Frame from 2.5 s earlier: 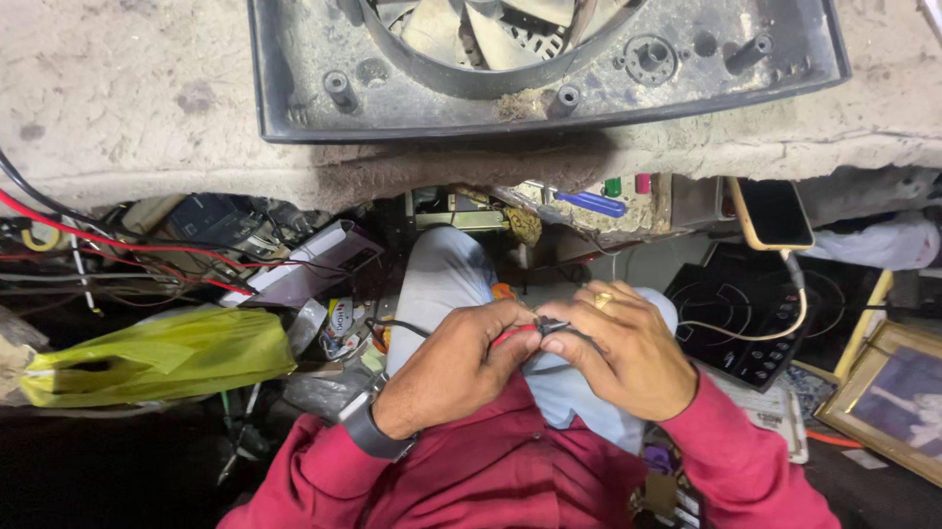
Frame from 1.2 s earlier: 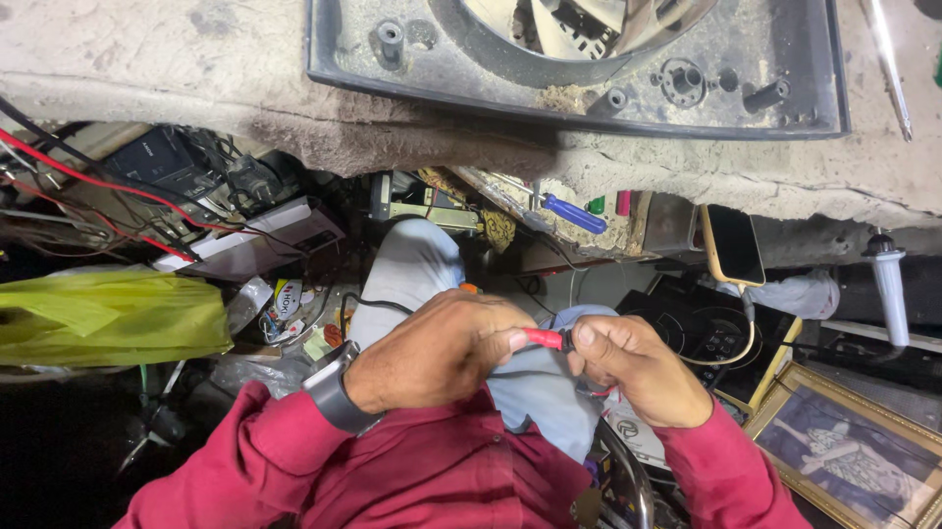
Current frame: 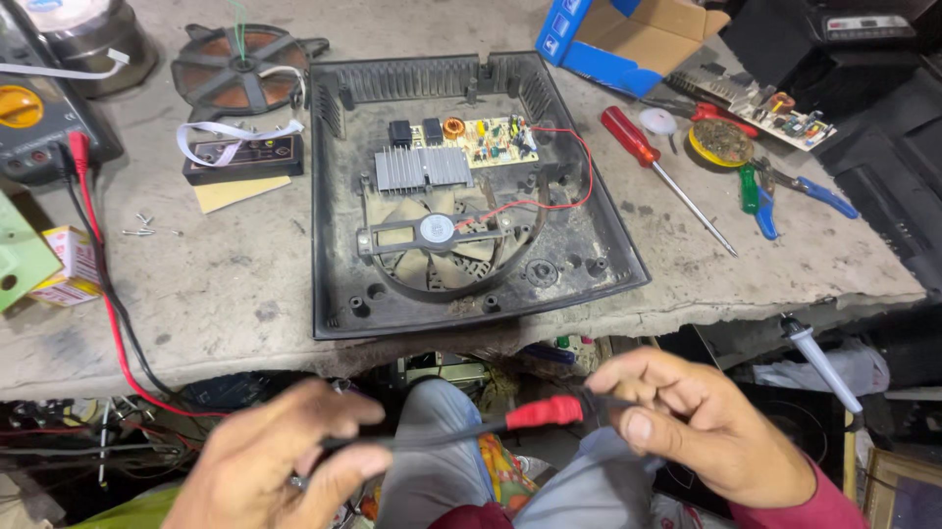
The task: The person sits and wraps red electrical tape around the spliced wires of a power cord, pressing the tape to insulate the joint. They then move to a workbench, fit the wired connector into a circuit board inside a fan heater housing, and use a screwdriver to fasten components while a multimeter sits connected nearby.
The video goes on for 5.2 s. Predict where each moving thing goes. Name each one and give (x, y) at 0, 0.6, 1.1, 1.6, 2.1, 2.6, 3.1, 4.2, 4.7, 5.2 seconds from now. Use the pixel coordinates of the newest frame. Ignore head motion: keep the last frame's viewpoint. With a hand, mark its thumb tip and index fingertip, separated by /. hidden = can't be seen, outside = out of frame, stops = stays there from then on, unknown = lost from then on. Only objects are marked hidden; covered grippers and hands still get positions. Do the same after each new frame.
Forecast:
black power cord with red tape: (478, 429) (531, 384) outside (499, 35) (483, 61) (478, 81) (487, 83) (489, 68) (490, 89) (490, 90)
black plastic housing with fan: (464, 198) (493, 229) (513, 223) stops
left hand: (387, 461)/(361, 421) (442, 447)/(414, 391) outside (477, 14)/(428, 54) (478, 43)/(433, 68) (471, 73)/(444, 76) (490, 71)/(479, 72) (485, 57)/(480, 56) (486, 85)/(481, 76) (481, 81)/(477, 84)
right hand: (625, 412)/(593, 384) (662, 353)/(634, 318) (643, 144)/(637, 143) (559, 150)/(541, 122) (517, 136)/(522, 137) (515, 144)/(517, 140) (517, 146)/(518, 148) (532, 130)/(514, 104) (533, 153)/(513, 128) (513, 155)/(509, 132)

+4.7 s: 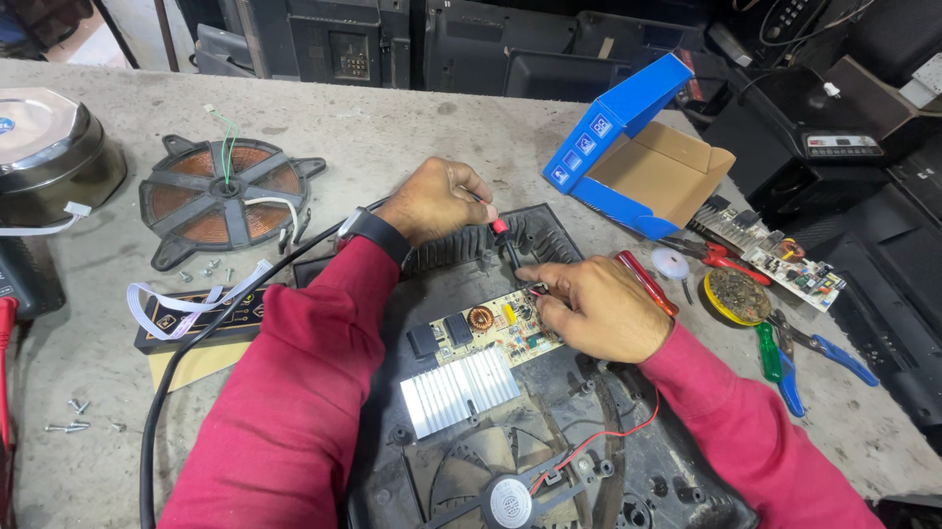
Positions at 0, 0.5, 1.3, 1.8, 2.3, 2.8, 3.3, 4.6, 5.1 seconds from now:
black power cord with red tape: (497, 225) (496, 224) (496, 226) (490, 219) (488, 218) (489, 220) (482, 209) (490, 207) (493, 209)
left hand: (492, 216)/(485, 202) (486, 207)/(481, 207) (493, 206)/(476, 205) (494, 195)/(482, 206) (473, 191)/(461, 173) (485, 202)/(482, 190) (502, 228)/(484, 215) (484, 189)/(478, 197) (491, 189)/(485, 193)
right hand: (545, 308)/(522, 272) (523, 310)/(517, 275) (503, 328)/(505, 237) (500, 331)/(504, 240) (497, 333)/(504, 237) (538, 239)/(522, 246) (523, 270)/(521, 262) (516, 258)/(526, 249) (516, 264)/(531, 257)

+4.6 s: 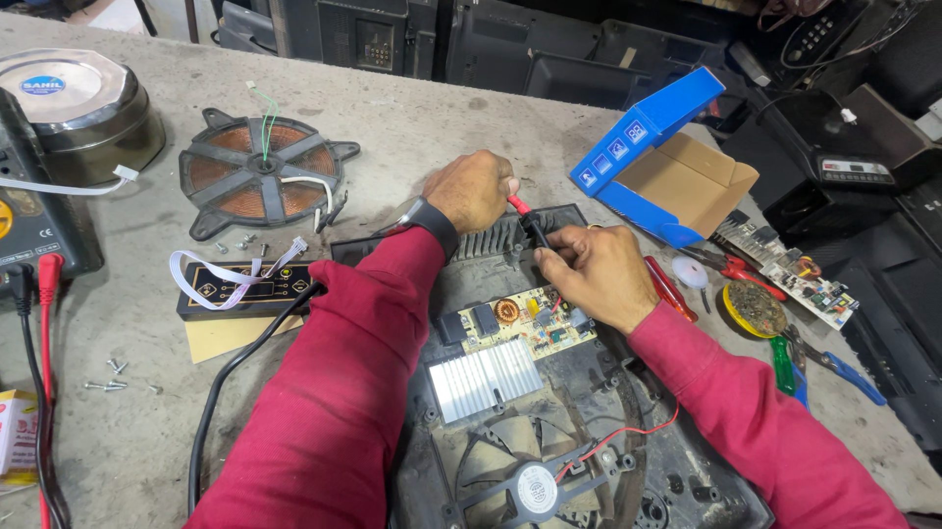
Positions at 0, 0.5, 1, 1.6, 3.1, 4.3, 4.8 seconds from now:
black power cord with red tape: (518, 204) (520, 207) (524, 211) (526, 220) (510, 206) (443, 202) (469, 197)
left hand: (513, 186)/(506, 194) (520, 187)/(513, 190) (523, 193)/(516, 194) (532, 203)/(512, 202) (526, 226)/(514, 195) (559, 277)/(543, 263) (540, 351)/(535, 297)
right hand: (541, 256)/(550, 248) (540, 262)/(555, 256) (529, 272)/(557, 269) (542, 274)/(537, 239) (548, 233)/(558, 251) (581, 293)/(559, 280) (564, 304)/(556, 288)

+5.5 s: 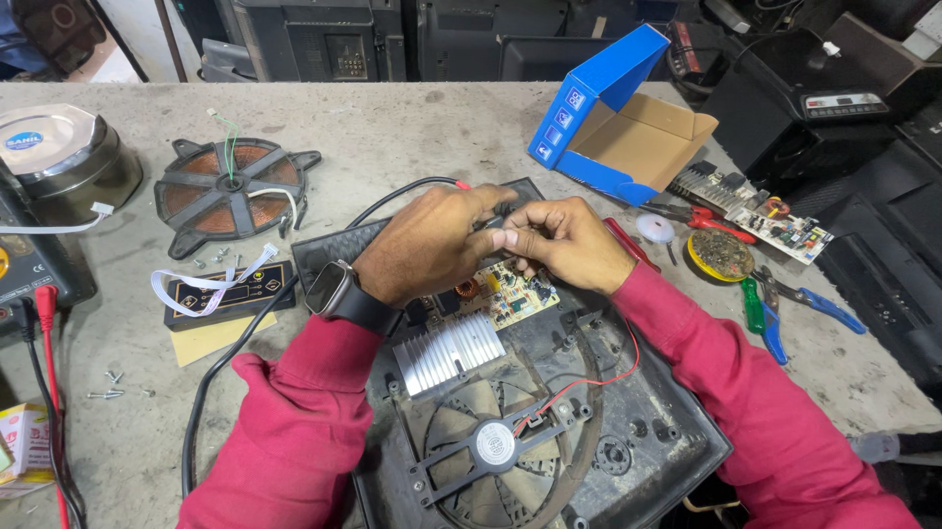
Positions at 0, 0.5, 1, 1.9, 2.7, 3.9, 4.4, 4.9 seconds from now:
left hand: (506, 239)/(508, 201) (497, 235)/(486, 254) (492, 243)/(494, 223) (504, 233)/(509, 176) (492, 234)/(489, 216) (487, 254)/(484, 246) (481, 251)/(494, 225) (485, 239)/(496, 229)
right hand: (502, 240)/(502, 250) (508, 239)/(515, 237) (514, 221)/(518, 233) (513, 219)/(509, 217) (549, 253)/(535, 251) (525, 242)/(527, 246) (520, 246)/(525, 243) (526, 249)/(518, 249)

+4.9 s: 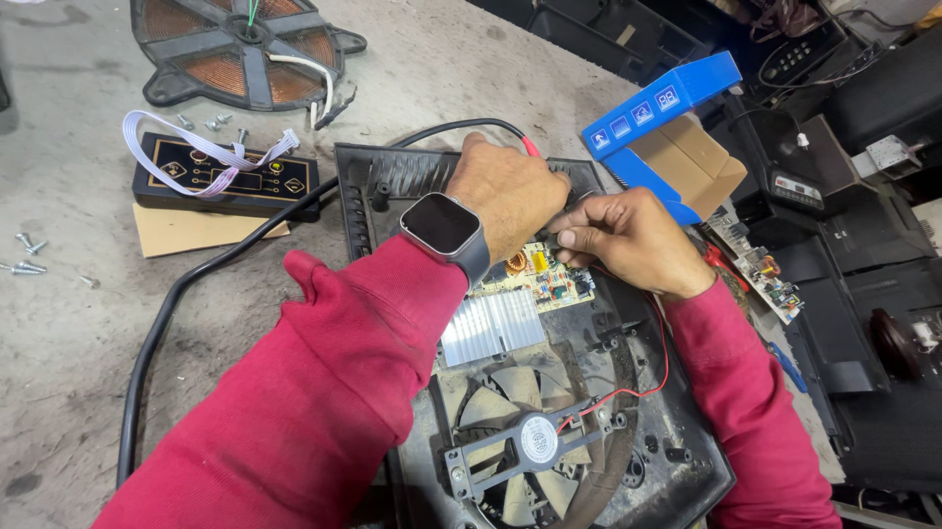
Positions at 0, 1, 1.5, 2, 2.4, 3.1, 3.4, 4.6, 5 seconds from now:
black power cord with red tape: (449, 125) (461, 128) (466, 124) (477, 125) (494, 125) (469, 125) (474, 123) (459, 125) (463, 125)
left hand: (526, 213)/(539, 207) (527, 345)/(517, 214) (514, 312)/(528, 172) (467, 257)/(481, 215) (509, 241)/(507, 217) (557, 231)/(601, 154) (552, 258)/(611, 144) (533, 281)/(509, 224) (518, 322)/(484, 254)
right hand: (563, 238)/(553, 234) (551, 248)/(547, 242) (549, 237)/(546, 232) (520, 220)/(510, 231) (522, 219)/(526, 231) (567, 203)/(554, 223) (572, 220)/(565, 226) (554, 233)/(560, 230) (543, 229)/(561, 232)

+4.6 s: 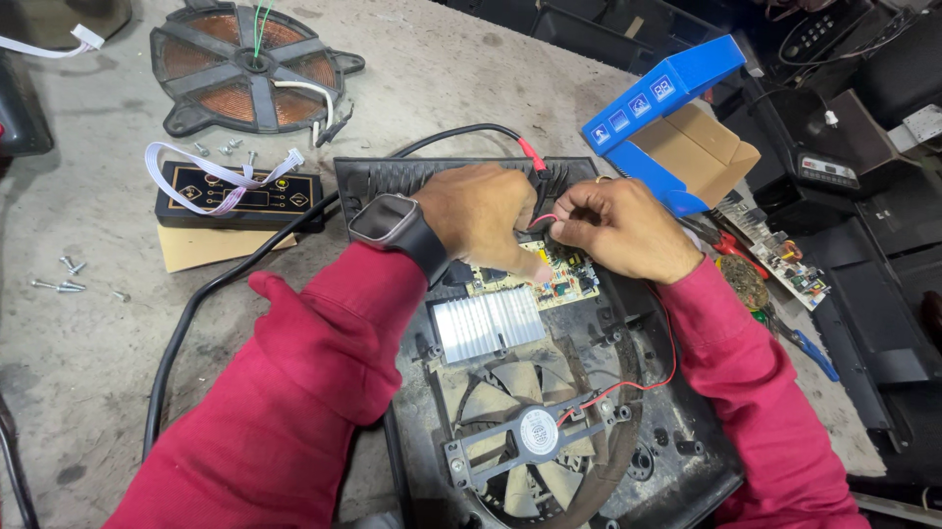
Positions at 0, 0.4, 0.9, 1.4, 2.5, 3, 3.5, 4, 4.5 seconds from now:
black plastic housing with fan: (545, 347) (545, 347) (545, 347) (545, 347) (545, 347) (545, 347) (480, 364) (495, 369) (495, 369)
circuit board with silver heatsink: (508, 289) (508, 289) (508, 289) (508, 289) (508, 289) (508, 289) (508, 289) (490, 302) (483, 301)
left hand: (536, 278)/(511, 223) (521, 318)/(488, 254) (529, 315)/(503, 245) (529, 316)/(505, 244) (543, 312)/(502, 287) (521, 292)/(507, 201) (330, 349)/(300, 295) (410, 371)/(432, 298) (419, 347)/(436, 294)
right hand: (557, 229)/(564, 225) (545, 226)/(565, 227) (549, 225)/(564, 230) (546, 229)/(557, 232) (616, 208)/(613, 207) (587, 236)/(590, 234) (579, 250)/(583, 242) (541, 315)/(548, 277) (509, 342)/(499, 293)

